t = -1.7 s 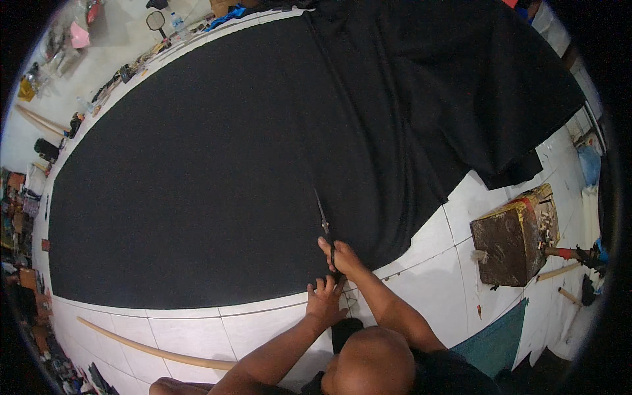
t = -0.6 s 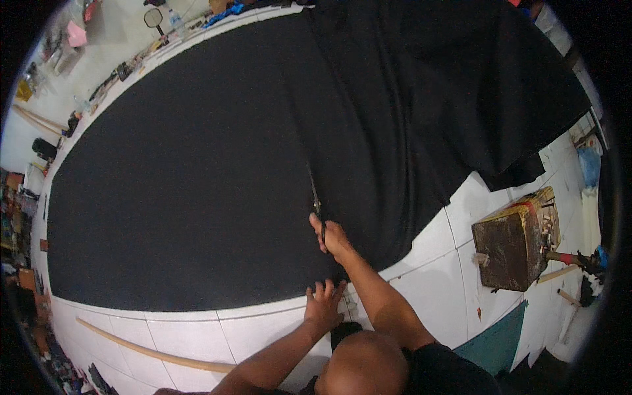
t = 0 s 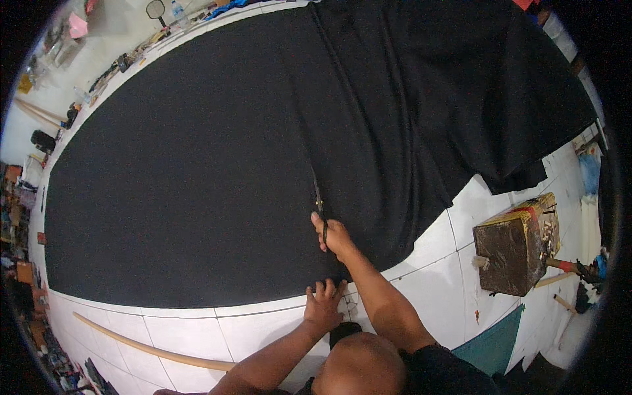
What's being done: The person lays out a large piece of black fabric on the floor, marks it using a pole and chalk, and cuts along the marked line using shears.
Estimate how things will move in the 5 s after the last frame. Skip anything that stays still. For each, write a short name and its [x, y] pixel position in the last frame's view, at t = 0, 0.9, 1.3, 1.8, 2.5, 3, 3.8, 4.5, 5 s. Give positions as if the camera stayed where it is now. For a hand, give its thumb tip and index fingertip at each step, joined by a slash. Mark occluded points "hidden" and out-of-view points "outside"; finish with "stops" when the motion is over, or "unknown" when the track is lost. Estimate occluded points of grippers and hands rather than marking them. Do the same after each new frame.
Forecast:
black-handled tailor's shears: [320, 205] [316, 184] [311, 168] [308, 149] [296, 123] [295, 110] [299, 113] [300, 122] [300, 119]
left hand: [346, 315]/[342, 281] [342, 311]/[341, 281] [340, 314]/[341, 285] [342, 316]/[342, 288] [339, 318]/[340, 293] [344, 323]/[340, 296] [312, 159]/[288, 139] [312, 169]/[290, 149] [313, 165]/[290, 146]
right hand: [313, 214]/[319, 236] [309, 191]/[318, 212] [304, 173]/[313, 197] [300, 155]/[307, 175] [289, 125]/[296, 145] [286, 111]/[293, 131] [293, 116]/[297, 134] [293, 130]/[299, 144] [293, 126]/[299, 144]

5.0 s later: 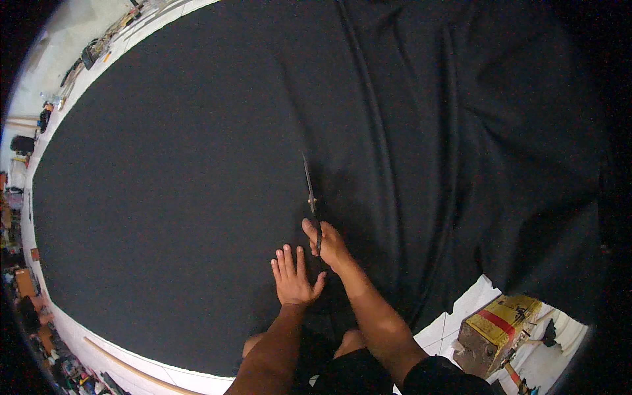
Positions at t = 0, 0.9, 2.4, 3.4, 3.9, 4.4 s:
black-handled tailor's shears: [313, 204] [310, 187] [296, 104] [289, 85] [290, 86] [291, 73]
left hand: [325, 274]/[300, 250] [327, 277]/[303, 253] [328, 280]/[305, 255] [272, 123]/[250, 111] [275, 110]/[248, 95] unknown
right hand: [304, 223]/[309, 238] [304, 200]/[308, 217] [286, 110]/[297, 131] [281, 92]/[291, 110] [284, 94]/[291, 113] [286, 79]/[294, 99]

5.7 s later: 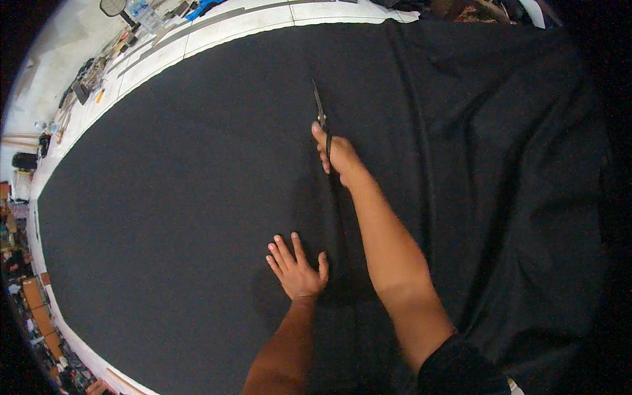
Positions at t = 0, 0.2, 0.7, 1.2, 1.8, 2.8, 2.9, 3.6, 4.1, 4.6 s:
black-handled tailor's shears: [323, 121] [325, 105] [319, 85] [316, 70] [306, 56] [316, 37] [319, 34] [408, 324] [399, 334] outside
right hand: [312, 126]/[321, 151] [313, 110]/[322, 136] [308, 90]/[318, 112] [307, 75]/[317, 96] [300, 59]/[311, 79] [307, 44]/[312, 62] [308, 43]/[314, 61] [396, 328]/[416, 322] [380, 314]/[404, 306] [421, 391]/[427, 384]

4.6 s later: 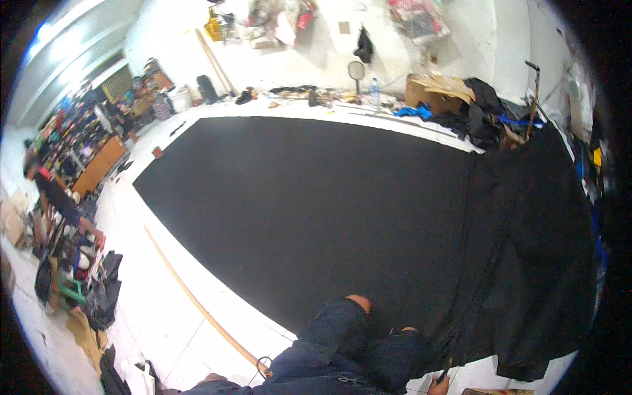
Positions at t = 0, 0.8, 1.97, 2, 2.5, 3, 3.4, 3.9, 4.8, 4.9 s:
black-handled tailor's shears: [443, 371] outside outside stops
large black fabric sheet: [291, 197] [291, 197] [291, 197] [291, 197] [291, 197] [291, 197] [291, 197] [291, 197] [342, 271] [344, 270]
left hand: [249, 348]/[242, 345] [257, 359]/[247, 352] [191, 337]/[185, 329] [185, 332]/[179, 323] [187, 304]/[186, 293] [280, 307]/[284, 298] [329, 345]/[337, 338] [341, 353]/[349, 348] [343, 347]/[346, 344] [343, 346]/[346, 343]
right hand: [434, 376]/[441, 372] outside [422, 357]/[424, 353] [418, 356]/[420, 352] [389, 354]/[388, 346] [421, 276]/[431, 266] [392, 363]/[398, 363] [363, 371]/[366, 373] [368, 363]/[371, 366] [368, 360]/[371, 364]

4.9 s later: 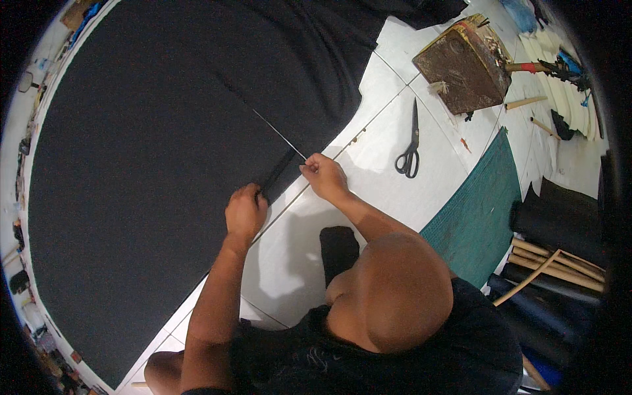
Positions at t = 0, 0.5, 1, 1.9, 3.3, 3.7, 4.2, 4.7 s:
large black fabric sheet: [138, 163] [134, 154] [127, 152] [129, 171] [122, 177] stops
left hand: [261, 197]/[258, 191] [286, 190]/[272, 179] [255, 179]/[250, 191] [242, 179]/[237, 188] [232, 174]/[232, 185] [237, 174]/[233, 184] [216, 172]/[214, 174] [213, 172]/[216, 172]
right hand: [301, 168]/[310, 166] [291, 167]/[298, 164] [296, 164]/[299, 159] [292, 159]/[298, 148] [295, 151]/[299, 148] [267, 151]/[271, 139] [301, 157]/[308, 144] [290, 148]/[294, 147]

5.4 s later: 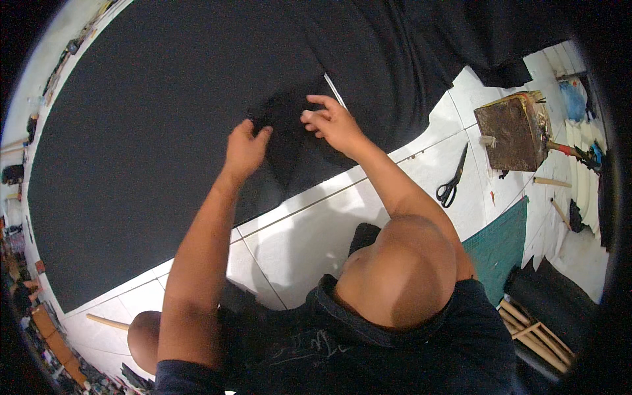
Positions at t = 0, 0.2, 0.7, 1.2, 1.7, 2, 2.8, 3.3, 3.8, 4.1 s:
large black fabric sheet: [168, 114] [168, 110] [171, 119] [136, 119] [130, 134] [132, 135] [154, 148] [162, 162] [140, 175] [135, 173]
left hand: [268, 129]/[258, 135] [223, 121]/[216, 131] [144, 125]/[144, 129] [106, 191]/[108, 193] [117, 249]/[117, 246] [121, 255]/[119, 251] [122, 238]/[123, 241] [98, 223]/[99, 222] [55, 255]/[60, 251] [81, 279]/[79, 277]
right hand: [305, 115]/[307, 103] [342, 122]/[348, 114] [346, 150]/[357, 135] [353, 150]/[364, 135] [358, 149]/[368, 135] [357, 150]/[369, 135] [261, 119]/[261, 101] [230, 157]/[219, 137] [229, 165]/[221, 136] unknown

